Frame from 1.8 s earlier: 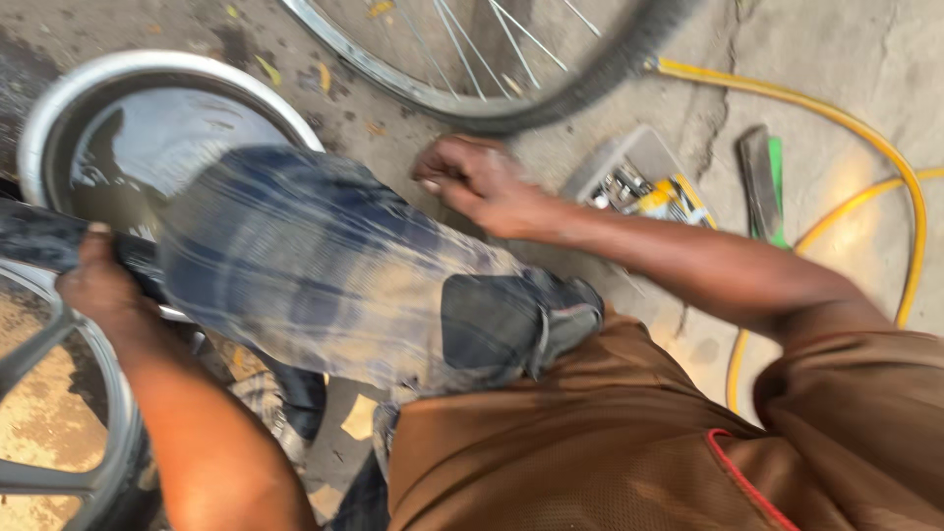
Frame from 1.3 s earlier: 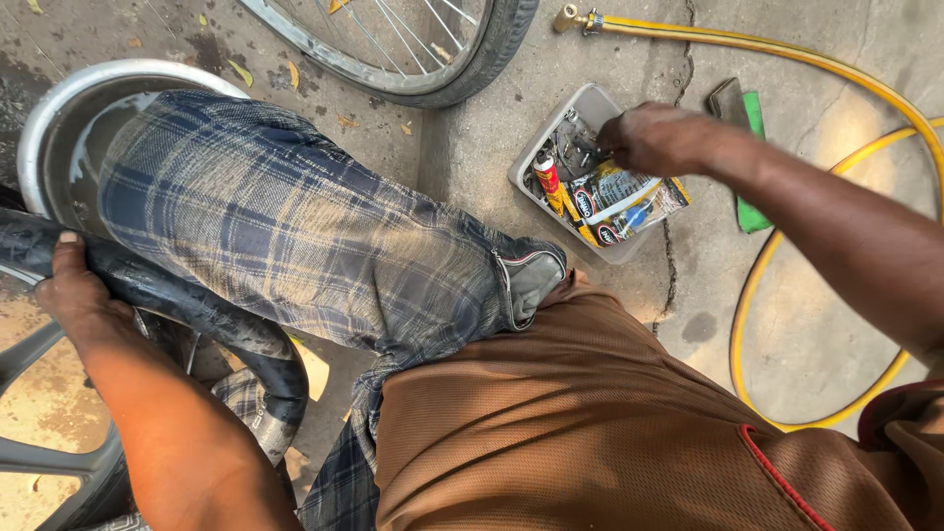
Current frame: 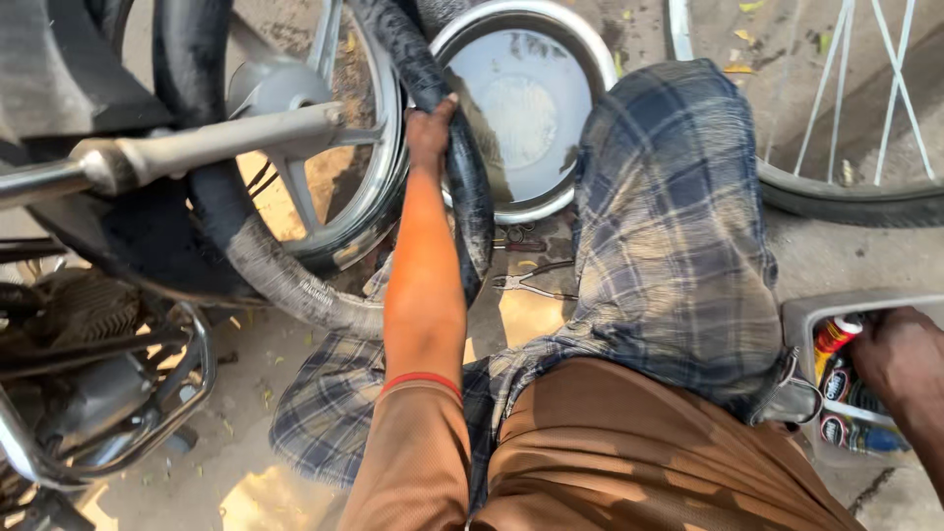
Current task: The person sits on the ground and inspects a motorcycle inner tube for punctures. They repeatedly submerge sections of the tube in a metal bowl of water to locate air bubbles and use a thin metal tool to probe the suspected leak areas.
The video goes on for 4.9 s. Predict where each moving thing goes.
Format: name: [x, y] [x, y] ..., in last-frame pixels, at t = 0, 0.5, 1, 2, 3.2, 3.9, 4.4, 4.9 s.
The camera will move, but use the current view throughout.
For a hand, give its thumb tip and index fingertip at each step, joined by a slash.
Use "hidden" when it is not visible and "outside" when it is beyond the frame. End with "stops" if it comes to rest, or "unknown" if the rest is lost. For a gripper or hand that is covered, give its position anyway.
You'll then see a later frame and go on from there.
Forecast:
black rubber inner tube: [463, 155] [467, 144] [420, 79] [425, 74] [424, 69] [425, 67] [427, 67] [424, 58]
thin yellowish probe stick: hidden hidden hidden [480, 58] [458, 45] [452, 52] stops
left hand: [453, 97]/[437, 104] [469, 110]/[434, 112] [428, 89]/[416, 69] [434, 83]/[414, 71] [431, 80]/[419, 64] [434, 80]/[419, 63] [439, 78]/[421, 61] [441, 69]/[420, 49]
right hand: [862, 329]/[864, 319] [909, 293]/[901, 280] [609, 4]/outside [487, 43]/[482, 47] [467, 36]/[468, 37] [459, 45]/[461, 47] [451, 56]/[456, 56] [442, 59]/[448, 56]

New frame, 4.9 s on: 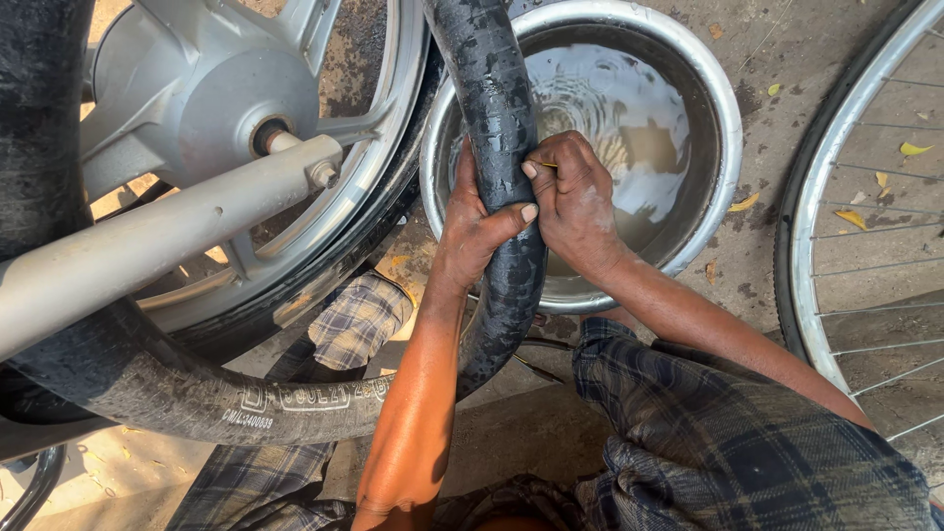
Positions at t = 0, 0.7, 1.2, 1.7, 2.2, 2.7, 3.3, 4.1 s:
thin yellowish probe stick: [546, 164] [559, 165] [562, 167] [560, 167] [538, 164] [544, 168] [552, 171] [587, 144]
right hand: [530, 160]/[541, 164] [563, 167]/[558, 169] [568, 168]/[559, 173] [563, 166]/[558, 178] [548, 169]/[547, 167] [535, 169]/[538, 169] [574, 172]/[570, 171] [582, 155]/[580, 149]

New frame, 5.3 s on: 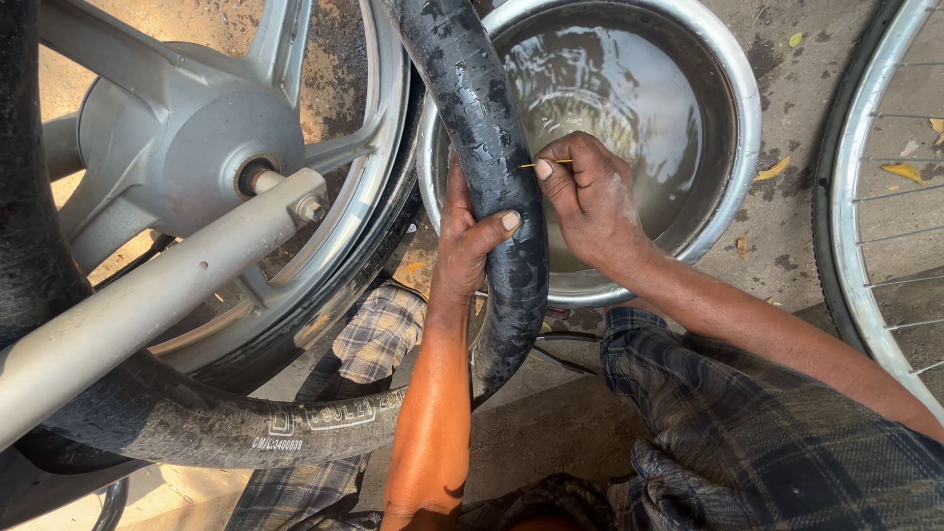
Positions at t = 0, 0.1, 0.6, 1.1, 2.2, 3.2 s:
black rubber inner tube: [499, 168] [496, 168] [507, 162] [518, 168] [485, 391] [506, 278]
thin yellowish probe stick: [546, 162] [540, 160] [560, 153] [569, 167] hidden hidden
left hand: [514, 222]/[477, 137] [518, 221]/[480, 136] [522, 215]/[483, 126] [547, 213]/[504, 143] [308, 443]/[264, 447] [467, 316]/[414, 280]
right hand: [541, 161]/[548, 169] [536, 158]/[543, 166] [554, 156]/[553, 150] [559, 180]/[561, 150] [815, 233]/[779, 251] outside/[572, 456]

